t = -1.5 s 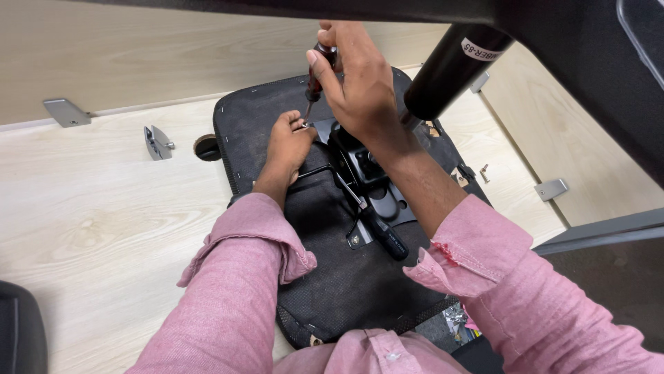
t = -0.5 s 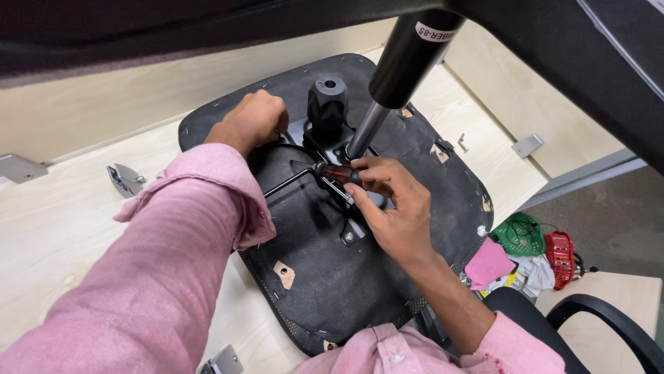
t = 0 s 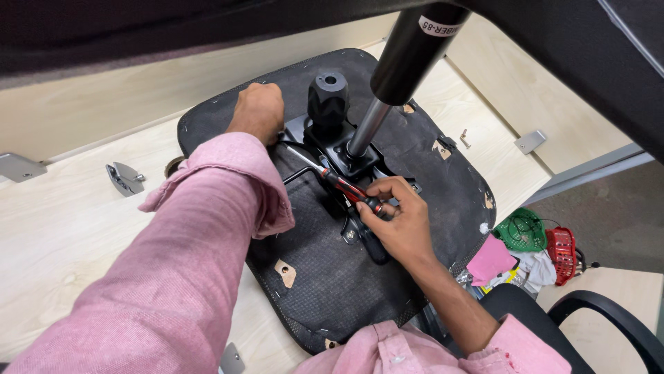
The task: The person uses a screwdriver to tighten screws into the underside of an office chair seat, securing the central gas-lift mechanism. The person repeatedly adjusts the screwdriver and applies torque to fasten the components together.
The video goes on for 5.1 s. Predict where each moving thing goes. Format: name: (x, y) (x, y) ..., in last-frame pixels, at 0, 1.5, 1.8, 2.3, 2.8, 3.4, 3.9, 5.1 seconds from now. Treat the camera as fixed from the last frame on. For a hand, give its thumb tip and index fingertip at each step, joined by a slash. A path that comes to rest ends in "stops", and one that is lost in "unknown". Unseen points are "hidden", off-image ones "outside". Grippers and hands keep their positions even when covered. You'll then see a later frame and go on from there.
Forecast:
red and black screwdriver: (342, 185) (343, 184) (341, 183) (331, 180) (329, 202) stops
black-handled screwdriver: (365, 233) (365, 233) (365, 233) (365, 233) (365, 233) (335, 221) (343, 217) (322, 109)
left hand: (274, 126)/(270, 114) (284, 123)/(289, 124) (279, 128)/(281, 128) (274, 117)/(276, 113) (276, 119)/(281, 117) (274, 123)/(277, 128) (271, 124)/(272, 119) (273, 139)/(263, 120)
right hand: (359, 204)/(367, 194) (360, 201)/(364, 188) (362, 203)/(366, 189) (346, 212)/(349, 185) (311, 260)/(312, 232) (325, 275)/(329, 227) (347, 249)/(342, 204) (319, 118)/(340, 81)

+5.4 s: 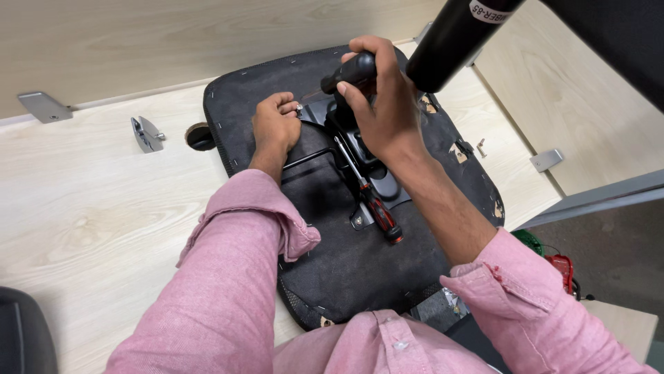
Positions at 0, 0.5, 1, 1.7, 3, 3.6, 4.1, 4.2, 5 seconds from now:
black-handled screwdriver: (336, 80) (324, 76) (315, 69) (299, 53) (307, 66) (304, 67) (304, 68) (303, 68) (299, 55)
left hand: (289, 121)/(289, 94) (291, 125)/(294, 94) (294, 128)/(292, 94) (301, 124)/(291, 94) stops
right hand: (339, 83)/(354, 42) (323, 69)/(336, 42) (304, 47)/(328, 34) (289, 16)/(304, 9) (305, 43)/(306, 20) (314, 64)/(304, 46) (316, 63)/(306, 47) (316, 63)/(306, 46) (291, 32)/(280, 15)

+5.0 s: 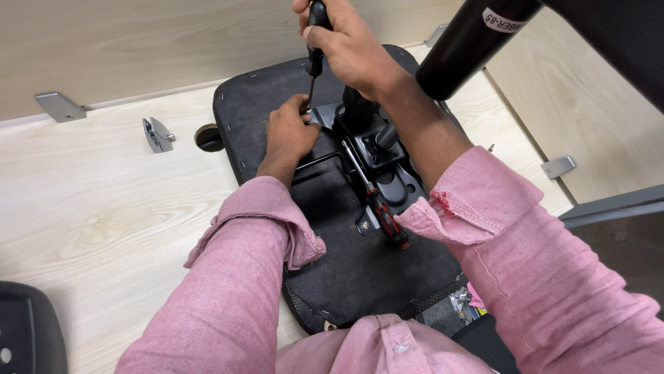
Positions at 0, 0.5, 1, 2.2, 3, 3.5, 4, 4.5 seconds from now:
black-handled screwdriver: (315, 60) (312, 63) (302, 66) (310, 58) (298, 59) (301, 55) (301, 53) (308, 52)
left hand: (315, 129)/(307, 102) (316, 129)/(300, 95) stops
right hand: (309, 36)/(298, 20) (290, 35)/(296, 22) (280, 43)/(276, 13) (305, 26)/outside (281, 35)/(294, 26) (296, 18)/(296, 25) (303, 13)/(305, 28) (309, 9)/(305, 9)

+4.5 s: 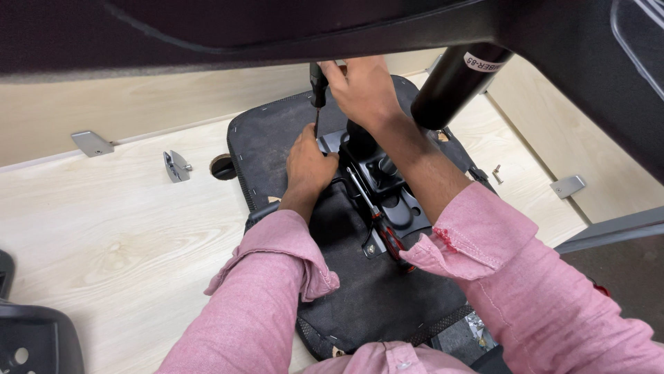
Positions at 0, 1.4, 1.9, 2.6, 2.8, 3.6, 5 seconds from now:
black-handled screwdriver: (319, 91) (315, 96) (328, 91) (329, 101) (329, 102) (321, 95) (322, 100)
right hand: (319, 55)/(316, 54) (315, 63)/(320, 64) (332, 50)/(335, 52) (335, 63)/(329, 44) (337, 67)/(327, 46) (310, 56)/(319, 55) (319, 60)/(327, 62)

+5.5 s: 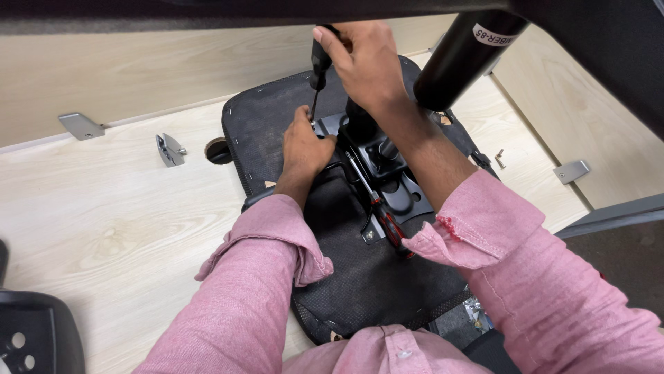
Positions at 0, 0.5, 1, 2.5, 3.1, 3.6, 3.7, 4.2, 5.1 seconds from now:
left hand: (331, 139)/(304, 110) (331, 138)/(305, 107) (331, 136)/(304, 107) (317, 122)/(316, 108) stops
right hand: (317, 28)/(328, 49) (306, 24)/(323, 52) (299, 27)/(298, 20) (321, 43)/(322, 17) (321, 54)/(318, 24) (321, 47)/(323, 42) (321, 46)/(323, 44) (304, 50)/(314, 37) (320, 28)/(328, 42)

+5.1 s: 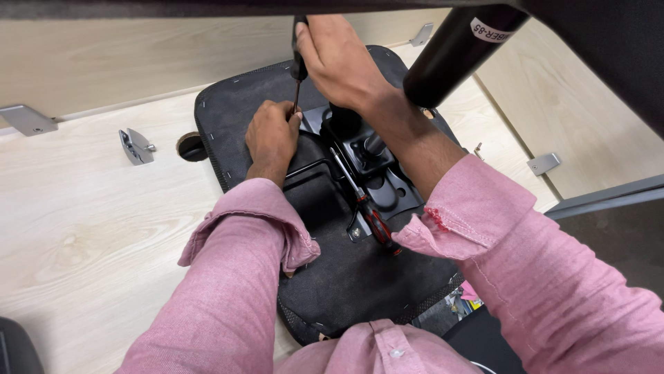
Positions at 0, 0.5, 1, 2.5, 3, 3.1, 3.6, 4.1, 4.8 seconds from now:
right hand: (297, 19)/(306, 34) (299, 9)/(303, 22) (288, 11)/(296, 25) (324, 17)/(327, 27) (305, 34)/(305, 39) (302, 34)/(301, 36) (289, 22)/(293, 23) (297, 26)/(303, 37) (307, 20)/(311, 39)

